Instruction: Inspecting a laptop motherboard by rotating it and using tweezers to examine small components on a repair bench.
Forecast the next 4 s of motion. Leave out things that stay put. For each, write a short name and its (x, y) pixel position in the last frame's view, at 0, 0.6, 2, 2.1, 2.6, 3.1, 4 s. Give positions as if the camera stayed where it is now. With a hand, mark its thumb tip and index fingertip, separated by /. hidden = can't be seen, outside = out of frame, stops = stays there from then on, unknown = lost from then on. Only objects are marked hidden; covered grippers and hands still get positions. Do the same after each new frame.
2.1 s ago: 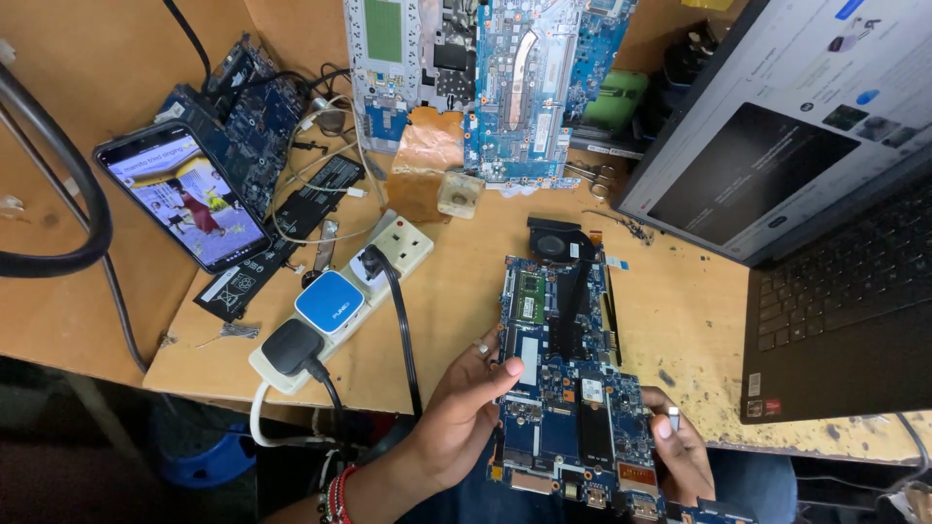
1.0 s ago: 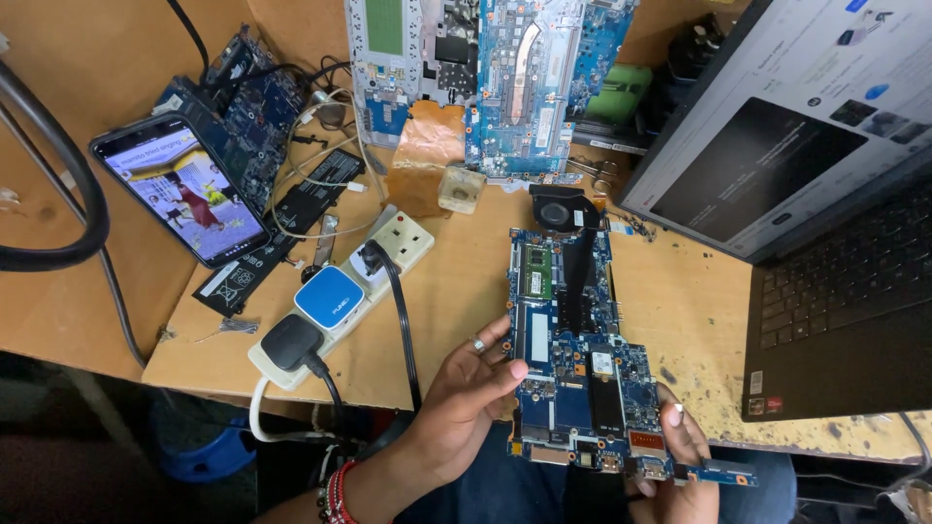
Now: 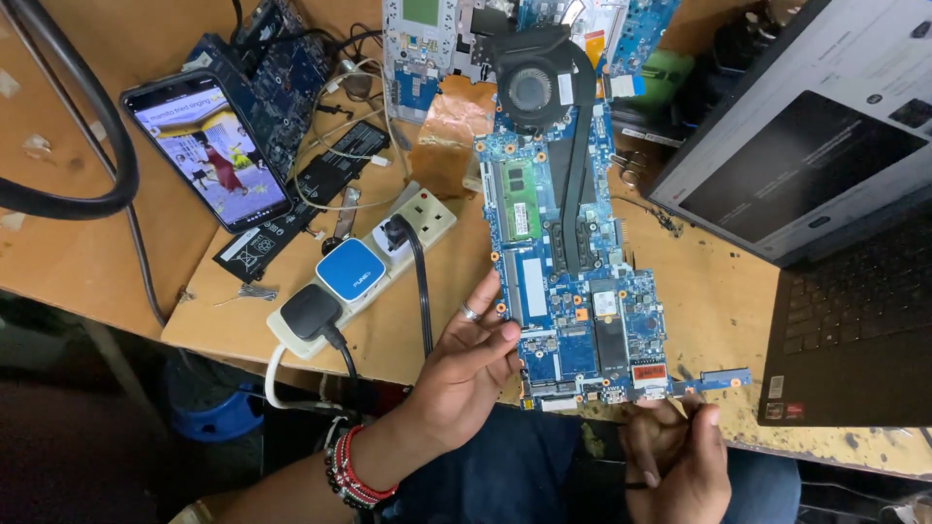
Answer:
blue motherboard with cooling fan: (568, 255) (579, 251) (596, 247) (595, 247) (597, 255) stops
left hand: (508, 335)/(495, 275) (515, 351)/(508, 284) (531, 384)/(528, 307) (532, 386)/(530, 303) (538, 401)/(535, 314) (547, 414)/(544, 317) (539, 393)/(533, 305)
right hand: (711, 414)/(680, 396) (687, 402)/(677, 438) (697, 402)/(660, 411) (698, 401)/(664, 417) (695, 401)/(661, 398) (694, 401)/(668, 400) (697, 401)/(664, 409)

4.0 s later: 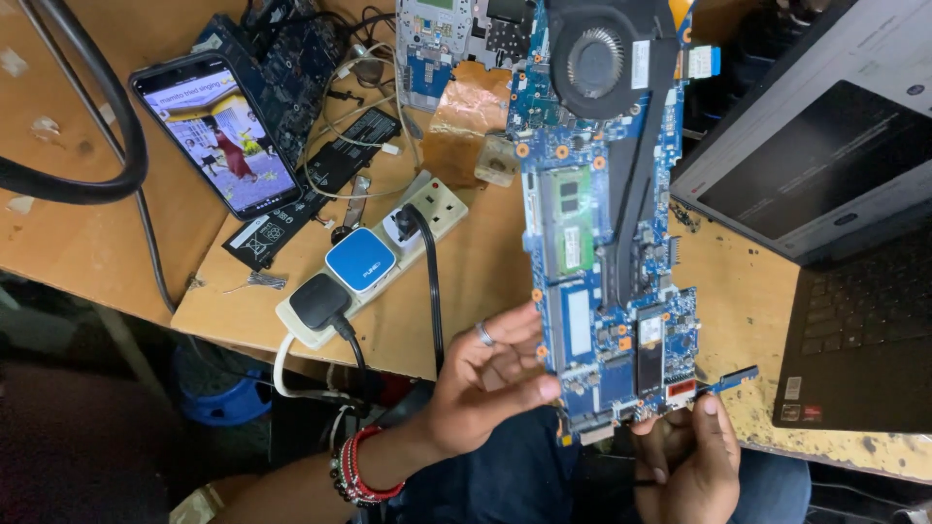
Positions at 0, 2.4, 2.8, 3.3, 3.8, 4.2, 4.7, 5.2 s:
blue motherboard with cooling fan: (609, 255) (564, 322) (566, 434) stops
bare blue motherboard: (658, 15) (658, 15) (658, 15) outside outside (681, 272) (633, 390) (612, 329)
left hand: (549, 390)/(545, 299) (558, 352)/(546, 288) (570, 379)/(585, 371) (587, 389)/(579, 392) (587, 401)/(595, 384) (500, 337)/(573, 303) (561, 429)/(568, 363) (539, 415)/(494, 399)

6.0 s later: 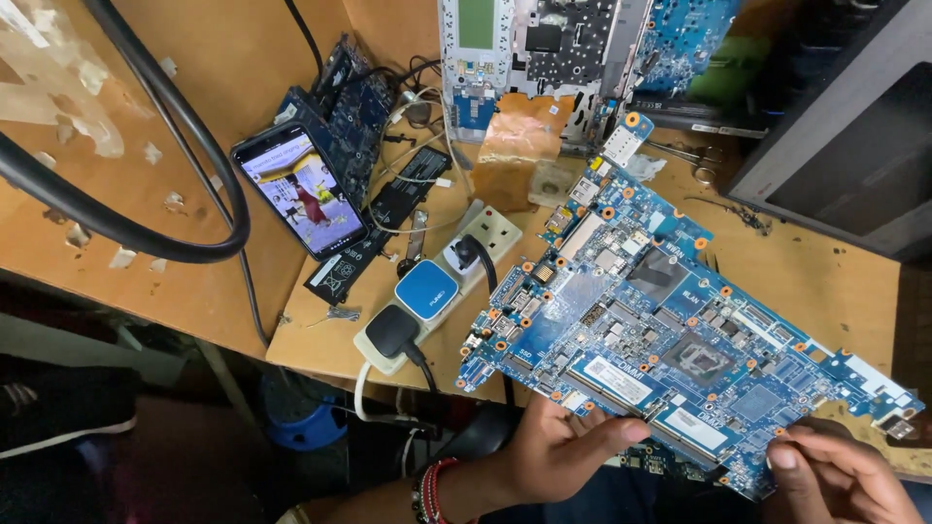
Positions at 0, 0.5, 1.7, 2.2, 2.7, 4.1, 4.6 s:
bare blue motherboard: (673, 332) (675, 336) (677, 336) (680, 341) (686, 347) (684, 384) (689, 395)
left hand: (626, 445)/(574, 431) (627, 446)/(603, 454) (626, 447)/(632, 435) (630, 447)/(604, 471) (627, 434)/(555, 453) (595, 390)/(579, 420) (608, 400)/(583, 432)
right hand: (767, 451)/(784, 432) (774, 444)/(797, 437) (773, 442)/(798, 432) (779, 444)/(807, 439) (789, 471)/(819, 462) (711, 474)/(710, 436) (705, 460)/(711, 460)

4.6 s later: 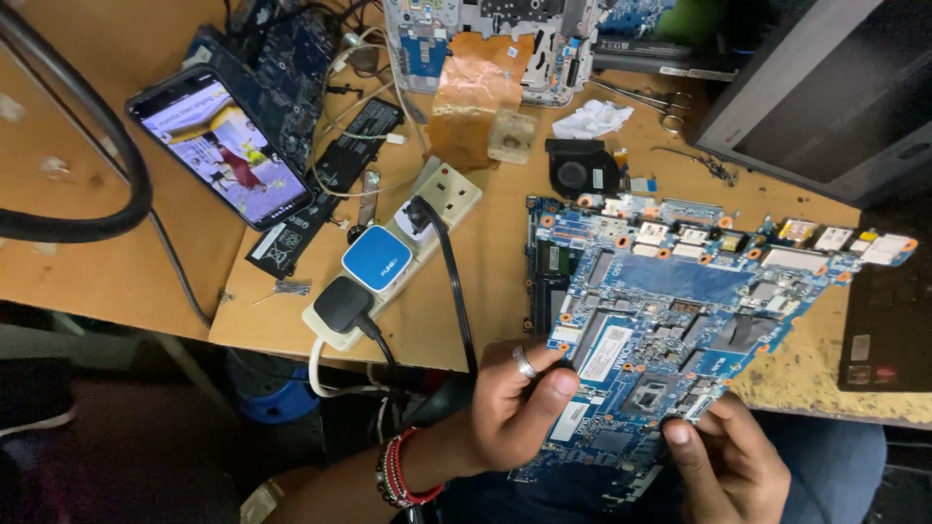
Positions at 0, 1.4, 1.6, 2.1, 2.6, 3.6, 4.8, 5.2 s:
bare blue motherboard: (655, 357) (664, 363) (666, 364) (667, 364) (665, 362) (660, 376) (646, 380) (648, 380)
left hand: (570, 370)/(546, 402) (577, 387)/(615, 360) (578, 389)/(614, 365) (579, 388)/(613, 368) (577, 388)/(614, 357) (575, 382)/(545, 408) (553, 380)/(524, 406) (556, 379)/(528, 406)
right hand: (670, 417)/(676, 416) (668, 412)/(669, 394) (668, 413)/(671, 390) (666, 412)/(670, 389) (667, 410)/(667, 395) (679, 441)/(683, 420) (680, 444)/(675, 431) (681, 443)/(676, 430)

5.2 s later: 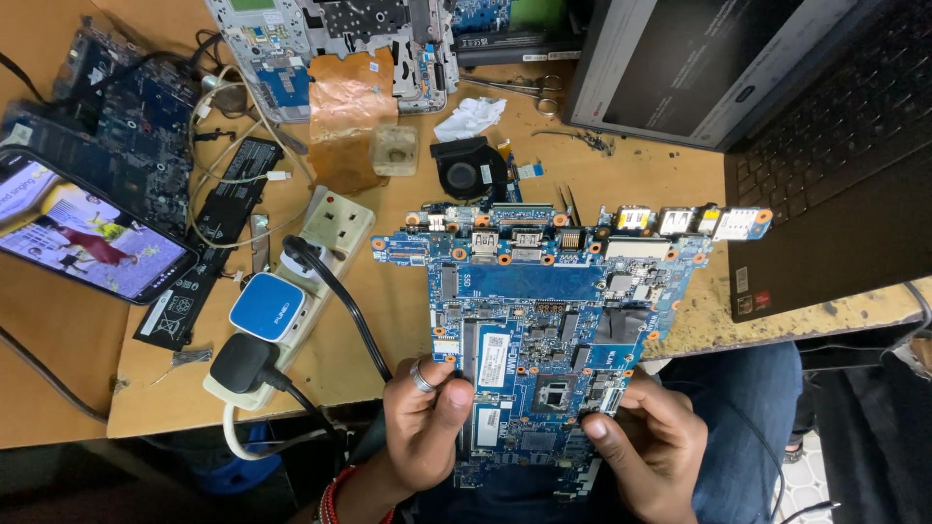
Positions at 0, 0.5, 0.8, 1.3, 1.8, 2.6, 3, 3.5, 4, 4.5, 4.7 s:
left hand: (462, 384)/(448, 415) (462, 383)/(452, 417) (462, 382)/(453, 418) (462, 381)/(454, 417) (462, 384)/(449, 415) (462, 385)/(450, 406) (467, 386)/(462, 413) (468, 391)/(466, 414) (463, 400)/(472, 410) (460, 393)/(494, 394) (464, 396)/(464, 414)
right hand: (588, 414)/(585, 401) (588, 415)/(584, 401) (589, 414)/(583, 401) (589, 413)/(585, 399) (588, 412)/(586, 400) (586, 411)/(585, 399) (585, 406)/(587, 396) (586, 407)/(586, 397) (592, 408)/(589, 393) (602, 405)/(592, 385) (602, 405)/(591, 379)

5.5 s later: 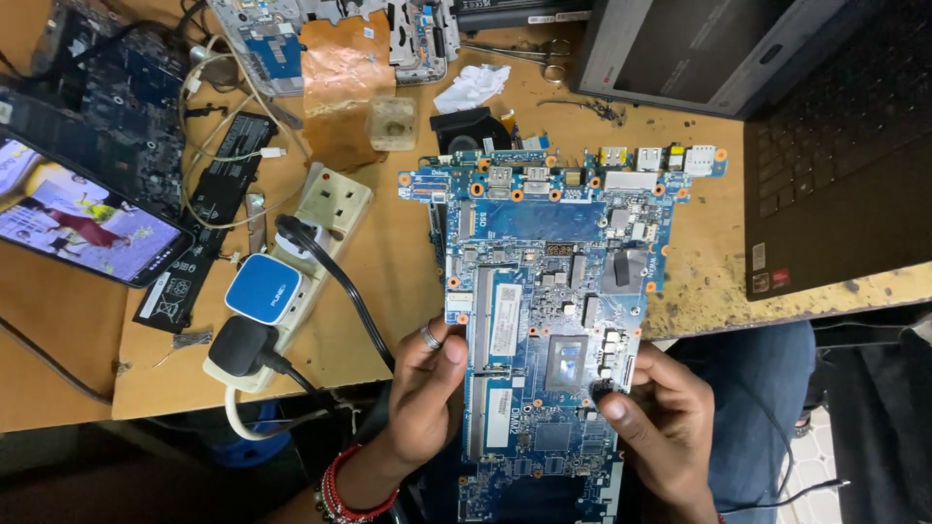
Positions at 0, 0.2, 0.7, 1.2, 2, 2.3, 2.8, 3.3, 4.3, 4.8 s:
bare blue motherboard: (550, 325) (549, 326) (555, 328) (537, 315) (493, 287) (524, 301) (530, 316) (534, 321) (546, 340) (544, 337)
black tweezers: hidden hidden hidden hidden (605, 261) (631, 285) (645, 292) (641, 291) hidden hidden
left hand: (458, 344)/(465, 368) (456, 347)/(474, 359) (456, 337)/(458, 360) (462, 402)/(461, 332) (432, 403)/(448, 374) (475, 396)/(471, 337) (478, 408)/(475, 311) (476, 414)/(481, 323) (484, 430)/(500, 349) (481, 430)/(492, 348)
right hand: (606, 396)/(595, 367) (607, 397)/(595, 368) (608, 405)/(603, 375) (590, 400)/(575, 359) (622, 312)/(611, 279) (659, 294)/(656, 286) (642, 295)/(656, 279) (651, 296)/(656, 287) (648, 302)/(651, 292) (647, 307)/(649, 297)

